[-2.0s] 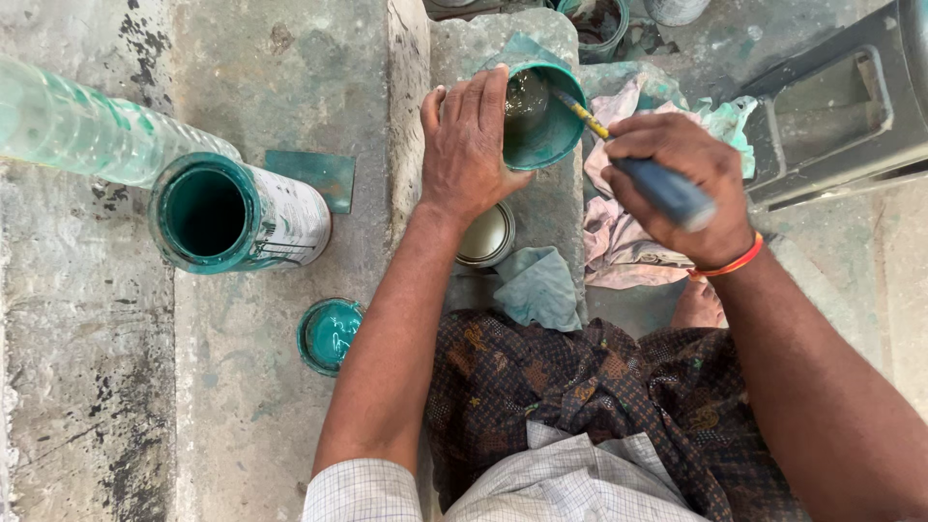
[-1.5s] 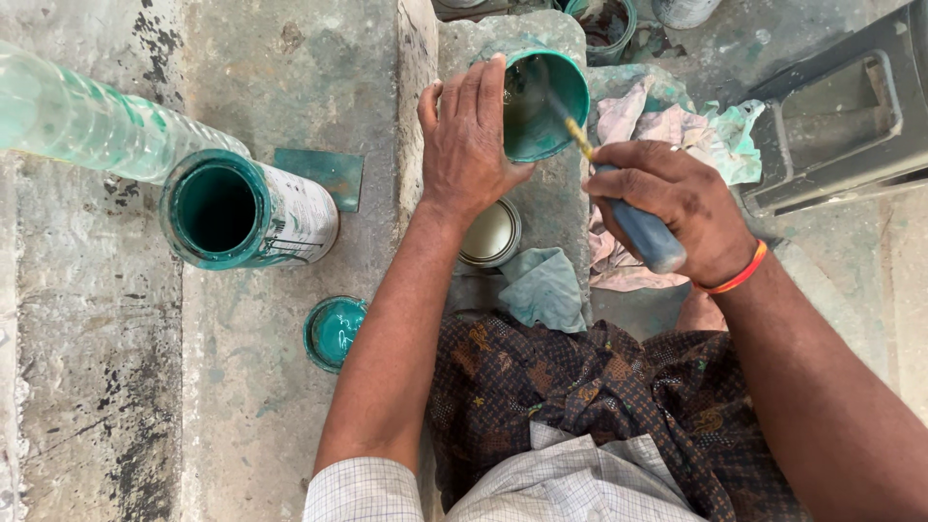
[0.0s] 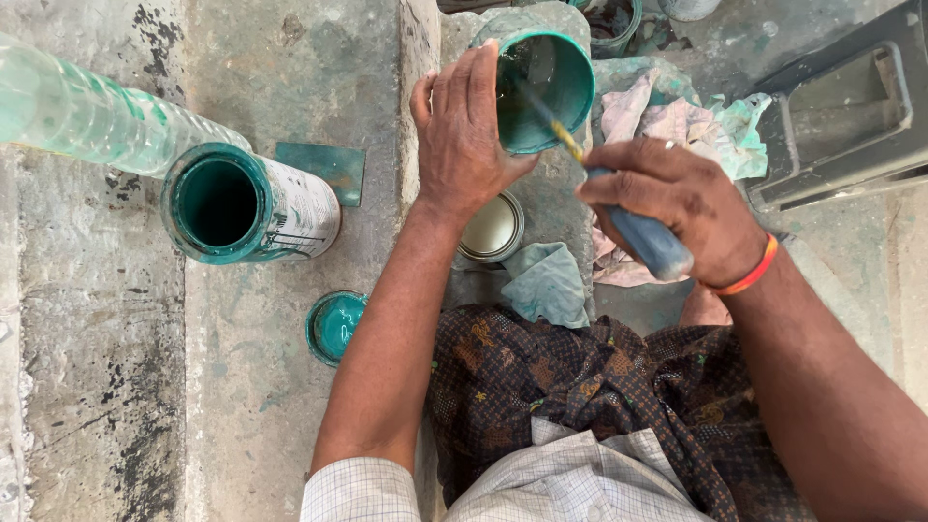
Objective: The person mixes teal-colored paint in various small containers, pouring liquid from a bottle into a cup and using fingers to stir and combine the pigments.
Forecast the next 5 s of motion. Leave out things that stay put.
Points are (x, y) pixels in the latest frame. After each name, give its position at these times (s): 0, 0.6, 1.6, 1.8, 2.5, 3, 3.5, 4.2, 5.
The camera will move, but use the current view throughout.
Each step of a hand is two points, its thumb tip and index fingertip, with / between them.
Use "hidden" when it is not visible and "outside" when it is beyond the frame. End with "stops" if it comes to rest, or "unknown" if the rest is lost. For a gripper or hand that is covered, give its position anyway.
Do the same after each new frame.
green cylindrical cup: (541, 88) (540, 90) (548, 96) (549, 94) (548, 96) (542, 95) (538, 91) (537, 91) (516, 85)
screwdriver with blue-grey handle and yellow shaft: (592, 168) (593, 163) (589, 163) (600, 157) (617, 143) (626, 160) (598, 169) (601, 161) (602, 158)
left hand: (543, 142)/(488, 44) (535, 139)/(488, 45) (536, 148)/(500, 49) (536, 151)/(500, 49) (536, 154)/(498, 52) (533, 152)/(495, 51) (530, 143)/(489, 47) (533, 146)/(484, 50) (531, 136)/(452, 43)
right hand: (592, 222)/(583, 191) (605, 211)/(587, 188) (598, 207)/(583, 182) (606, 202)/(596, 180) (615, 175)/(621, 152) (626, 190)/(632, 168) (594, 196)/(598, 177) (592, 187)/(602, 160) (597, 180)/(612, 159)

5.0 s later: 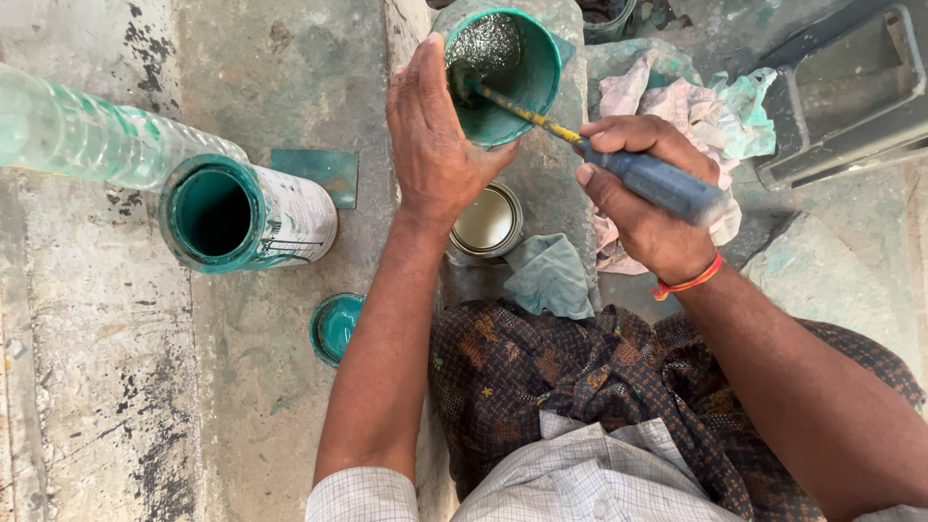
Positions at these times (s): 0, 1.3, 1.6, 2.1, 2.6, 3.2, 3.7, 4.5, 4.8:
green cylindrical cup: (502, 78) (500, 96) (492, 94) (481, 89) (476, 89) (473, 99) (462, 101) (467, 101) (482, 107)
screwdriver with blue-grey handle and yellow shaft: (589, 148) (580, 152) (567, 159) (590, 142) (635, 132) outside outside (622, 32) (595, 148)
left hand: (521, 128)/(433, 40) (511, 147)/(436, 68) (519, 138)/(423, 71) (518, 131)/(413, 75) (517, 131)/(410, 72) (502, 145)/(407, 82) (490, 143)/(399, 84) (492, 145)/(400, 84) (503, 155)/(414, 85)
right hand: (585, 170)/(599, 148) (577, 179)/(587, 153) (562, 182)/(572, 156) (594, 153)/(614, 126) (679, 135)/(692, 108) outside (438, 15)/outside (643, 77)/(662, 40) (603, 191)/(616, 158)

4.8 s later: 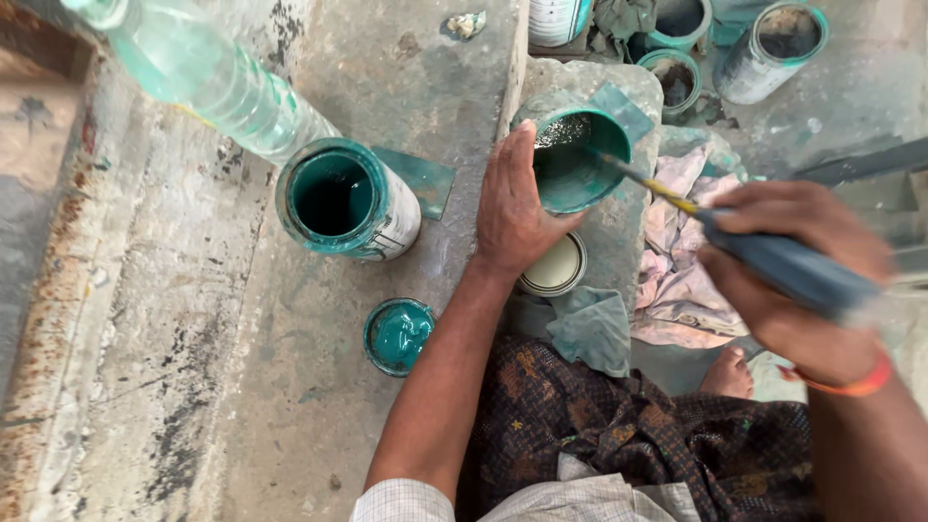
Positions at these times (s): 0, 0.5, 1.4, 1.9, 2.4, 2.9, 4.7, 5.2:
green cylindrical cup: (579, 158) (587, 154) (583, 146) (576, 143) (559, 128) (555, 122) (583, 134) (616, 147)
screwdriver with blue-grey handle and yellow shaft: (708, 219) (677, 209) (666, 208) (682, 198) (716, 194) outside (866, 211) (727, 228)
left hand: (581, 205)/(526, 125) (583, 201)/(540, 122) (589, 193)/(529, 117) (587, 191)/(520, 114) (581, 177)/(498, 103) (582, 173)/(490, 96) (584, 184)/(527, 99) (604, 191)/(573, 103)
right hand: (704, 258)/(730, 232) (665, 233)/(693, 206) (659, 233)/(698, 208) (696, 219)/(730, 196) (758, 221)/(789, 203) (814, 34)/(855, 7) (901, 260)/outside (713, 259)/(760, 238)

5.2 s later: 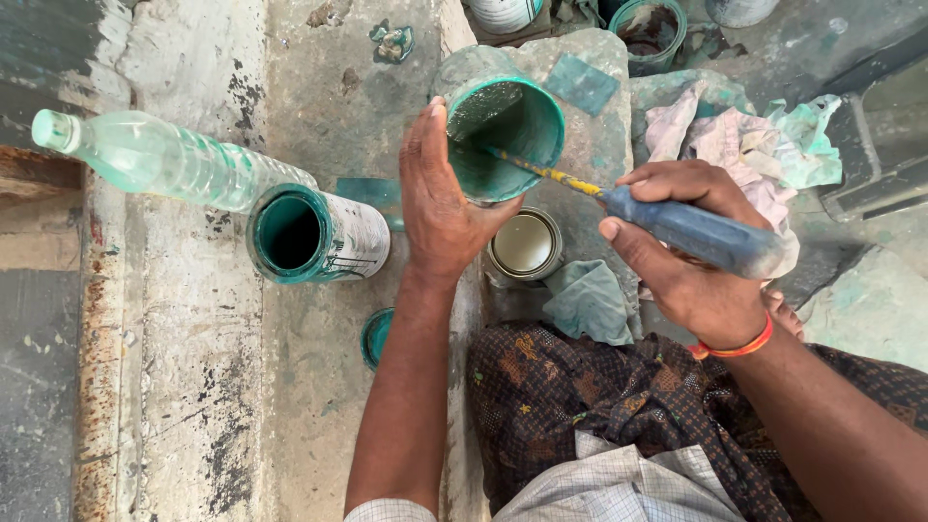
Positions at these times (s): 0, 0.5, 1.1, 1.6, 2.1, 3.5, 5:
green cylindrical cup: (503, 136) (504, 133) (511, 134) (510, 134) (576, 145) (566, 146) (566, 146)
screwdriver with blue-grey handle and yellow shaft: (612, 197) (599, 207) (596, 171) (613, 208) (673, 166) (625, 169) (783, 128)
round lid coated in teal paint: (383, 339) (383, 339) (383, 339) (383, 339) (383, 339) (383, 339) (403, 335)
left hand: (522, 176)/(437, 108) (527, 182)/(434, 108) (538, 181)/(443, 106) (540, 186)/(446, 110) (596, 189)/(525, 117) (372, 242)/(255, 235) (454, 355)/(369, 321)
right hand: (609, 231)/(643, 202) (598, 237)/(633, 211) (591, 204)/(629, 186) (626, 249)/(644, 216) (674, 187)/(702, 165) (636, 179)/(660, 158) (854, 131)/(885, 107)

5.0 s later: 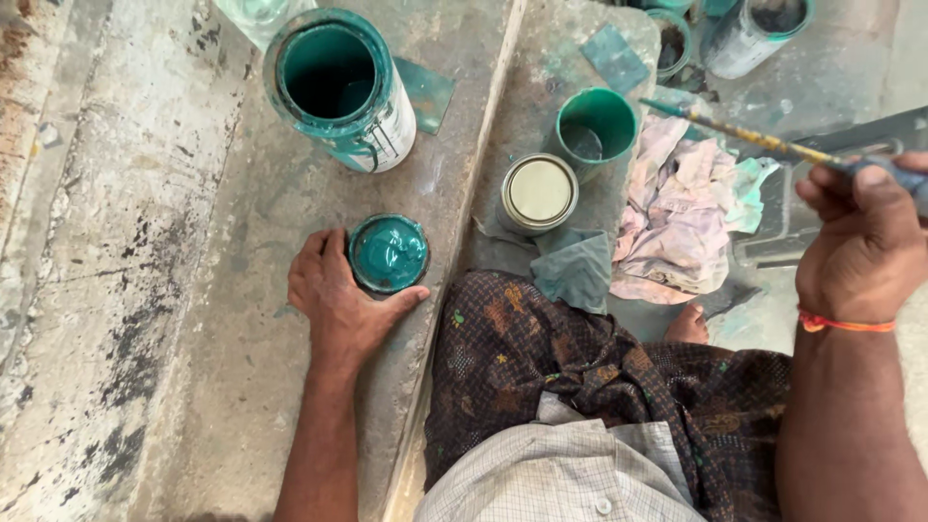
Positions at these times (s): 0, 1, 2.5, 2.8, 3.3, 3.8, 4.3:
green cylindrical cup: (593, 129) (593, 129) (588, 118) (576, 108) (612, 72) outside outside
screwdriver with blue-grey handle and yellow shaft: (824, 160) (738, 95) (636, 37) stops
round lid coated in teal paint: (389, 254) (392, 240) (394, 237) (394, 238) (408, 229) (609, 122) (630, 125)
left hand: (424, 295)/(338, 231) (425, 285)/(340, 221) (427, 290)/(345, 224) (429, 288)/(348, 228) (444, 279)/(364, 208) (614, 186)/(576, 77) (621, 188)/(589, 78)
right hand: (865, 182)/(889, 171) (783, 130)/(741, 134) (633, 136)/(615, 148) (624, 123)/(609, 132) (655, 100)/(654, 92) (762, 107)/(846, 6) (688, 153)/outside

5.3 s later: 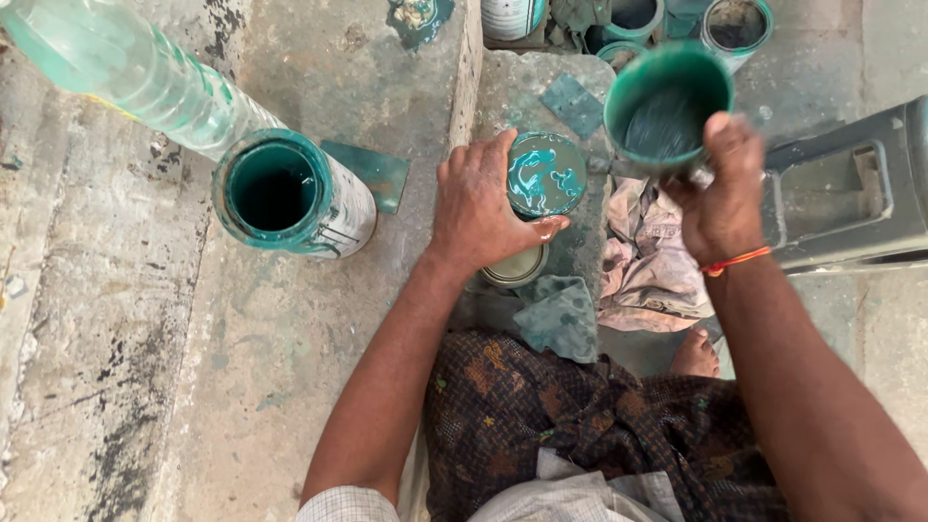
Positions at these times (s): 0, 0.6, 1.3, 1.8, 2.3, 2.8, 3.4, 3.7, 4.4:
green cylindrical cup: (667, 110) (568, 204) hidden hidden hidden hidden hidden hidden hidden
round lid coated in teal paint: (545, 175) (536, 154) (542, 158) stops
left hand: (561, 227)/(509, 129) (550, 206)/(504, 113) (562, 206)/(513, 116) (564, 201)/(514, 116) (563, 204)/(515, 115) (564, 206)/(513, 116) (560, 203)/(516, 112) (564, 202)/(517, 113) (555, 202)/(519, 114)
right hand: (712, 135)/(710, 112) (592, 184)/(580, 189) (537, 205)/(547, 166) (531, 191)/(539, 155) (533, 206)/(538, 173) (539, 208)/(547, 171) (541, 214)/(549, 175) (535, 188)/(542, 157) (547, 182)/(554, 166)

